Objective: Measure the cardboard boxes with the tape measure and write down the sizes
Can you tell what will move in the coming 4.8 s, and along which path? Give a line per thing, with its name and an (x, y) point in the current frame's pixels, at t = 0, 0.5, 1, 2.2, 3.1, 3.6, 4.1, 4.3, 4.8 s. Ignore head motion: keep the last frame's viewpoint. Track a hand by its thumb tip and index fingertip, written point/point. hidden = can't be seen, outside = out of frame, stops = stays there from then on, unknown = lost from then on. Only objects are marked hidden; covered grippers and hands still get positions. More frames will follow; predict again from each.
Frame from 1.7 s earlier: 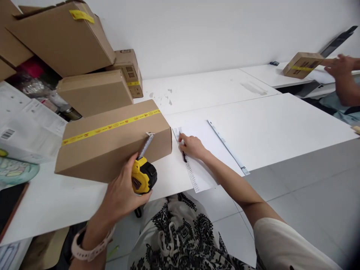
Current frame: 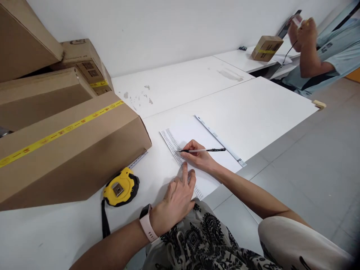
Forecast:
right hand: (181, 153)/(185, 152) (185, 156)/(192, 157) stops

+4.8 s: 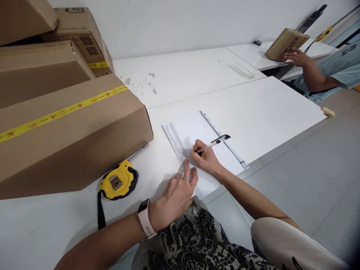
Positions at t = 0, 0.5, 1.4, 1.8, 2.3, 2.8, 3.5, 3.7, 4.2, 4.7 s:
yellow and black tape measure: (119, 181) (119, 181) (119, 181) (119, 181) (119, 181) (119, 181) (61, 235) outside hidden outside
black and clear pen: (210, 145) (211, 145) (212, 144) (211, 145) (217, 145) (191, 156) stops
plain cardboard box with yellow tape stripe: (72, 137) (72, 137) (72, 137) (72, 137) (72, 137) (72, 137) (72, 137) (72, 137) (88, 163) (120, 194)
left hand: (190, 195)/(194, 169) (190, 196)/(196, 171) (188, 194)/(194, 169) (189, 196)/(195, 169) (188, 197)/(196, 171) (163, 187)/(161, 174) (70, 253)/(55, 204) unknown
right hand: (190, 154)/(197, 154) (190, 153)/(197, 154) (192, 152)/(198, 154) (191, 152)/(197, 153) (192, 147)/(198, 149) (203, 141)/(197, 127) (197, 142)/(192, 131) (175, 141)/(167, 130) (155, 137)/(151, 116) (172, 119)/(164, 114)

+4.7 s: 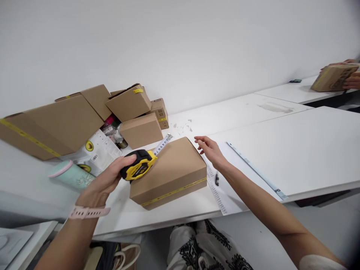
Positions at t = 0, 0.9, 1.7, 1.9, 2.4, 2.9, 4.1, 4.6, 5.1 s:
yellow and black tape measure: (138, 165) (162, 154) (162, 152) (158, 154) (104, 176) (105, 177) (138, 250) (229, 242) (245, 250)
left hand: (137, 155)/(143, 159) (170, 141)/(172, 149) (171, 139)/(173, 149) (166, 143)/(166, 155) (107, 170)/(113, 174) (108, 172)/(114, 174) unknown
right hand: (197, 141)/(194, 140) (193, 139)/(189, 139) (173, 134)/(172, 143) (173, 139)/(175, 144) (174, 141)/(176, 145) (174, 141)/(176, 145) (178, 115)/(176, 115) (180, 134)/(177, 134) (179, 139)/(179, 141)

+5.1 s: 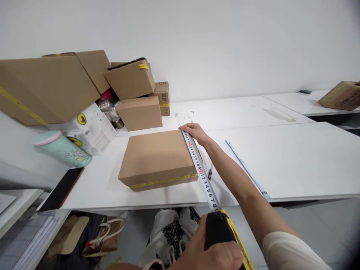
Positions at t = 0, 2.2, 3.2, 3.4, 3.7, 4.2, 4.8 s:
yellow and black tape measure: (226, 240) (156, 214) (184, 184) (187, 187) (189, 191) (190, 193) (184, 195)
plain cardboard box with yellow tape stripe: (160, 159) (154, 137) stops
right hand: (181, 129)/(180, 130) (179, 128)/(182, 117) (173, 109)/(173, 113) (172, 113)/(173, 115) stops

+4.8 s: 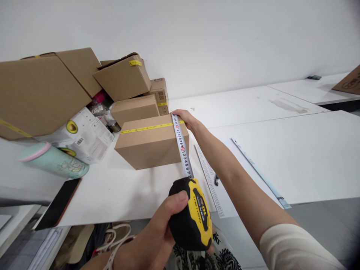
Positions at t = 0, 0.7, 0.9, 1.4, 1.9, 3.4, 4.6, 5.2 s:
yellow and black tape measure: (190, 214) (181, 216) (182, 204) (163, 184) (154, 180) stops
black and clear pen: (217, 180) (217, 180) (217, 180) (221, 169) (241, 170) (238, 168) stops
left hand: (183, 187)/(207, 205) (197, 243)/(190, 192) (193, 219)/(179, 176) (163, 189)/(164, 168) (193, 197)/(192, 176) (216, 216)/(220, 186) stops
right hand: (172, 114)/(171, 116) (203, 84)/(194, 90) (200, 145)/(192, 141) (219, 167)/(214, 164) (230, 169)/(237, 168) (213, 169)/(220, 173) stops

